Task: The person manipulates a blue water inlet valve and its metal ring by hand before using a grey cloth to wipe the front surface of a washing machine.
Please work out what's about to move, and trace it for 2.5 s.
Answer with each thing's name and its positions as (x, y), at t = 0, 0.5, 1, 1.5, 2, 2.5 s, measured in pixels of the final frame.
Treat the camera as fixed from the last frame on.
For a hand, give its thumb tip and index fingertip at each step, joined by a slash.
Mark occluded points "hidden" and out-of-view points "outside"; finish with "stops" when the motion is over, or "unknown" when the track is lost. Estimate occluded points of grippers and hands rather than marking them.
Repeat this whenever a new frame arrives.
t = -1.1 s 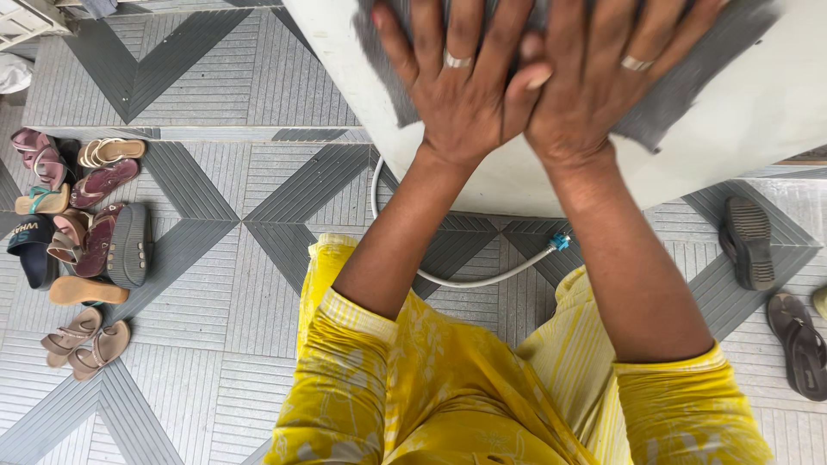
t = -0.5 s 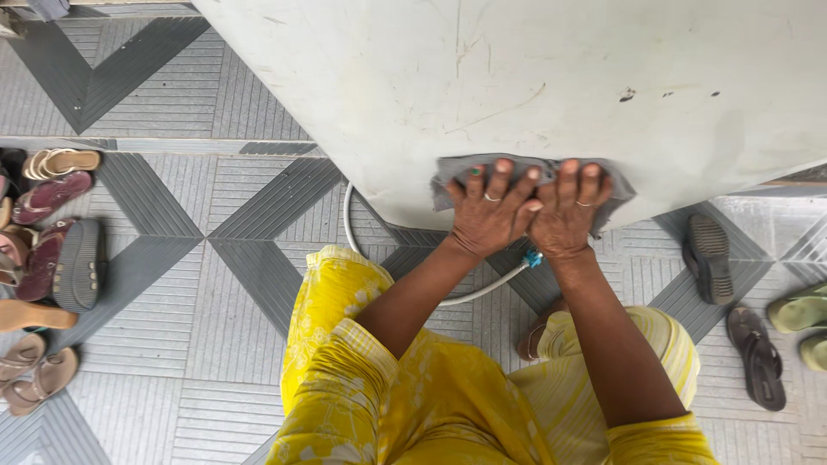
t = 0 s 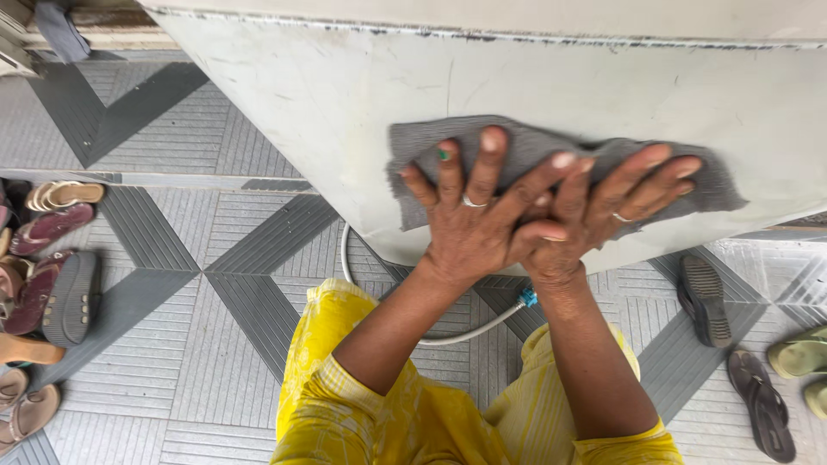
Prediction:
grey cloth: (556, 171) (470, 209) (569, 188) (447, 221) (474, 230) (643, 205)
left hand: (556, 238)/(557, 160) (488, 229)/(463, 190) (554, 214)/(557, 166) (455, 232)/(446, 206) (473, 235)/(476, 218) (634, 243)/(663, 203)
right hand: (532, 211)/(587, 164) (472, 213)/(479, 189) (571, 216)/(634, 178) (462, 235)/(472, 215) (496, 242)/(483, 226) (630, 228)/(715, 198)

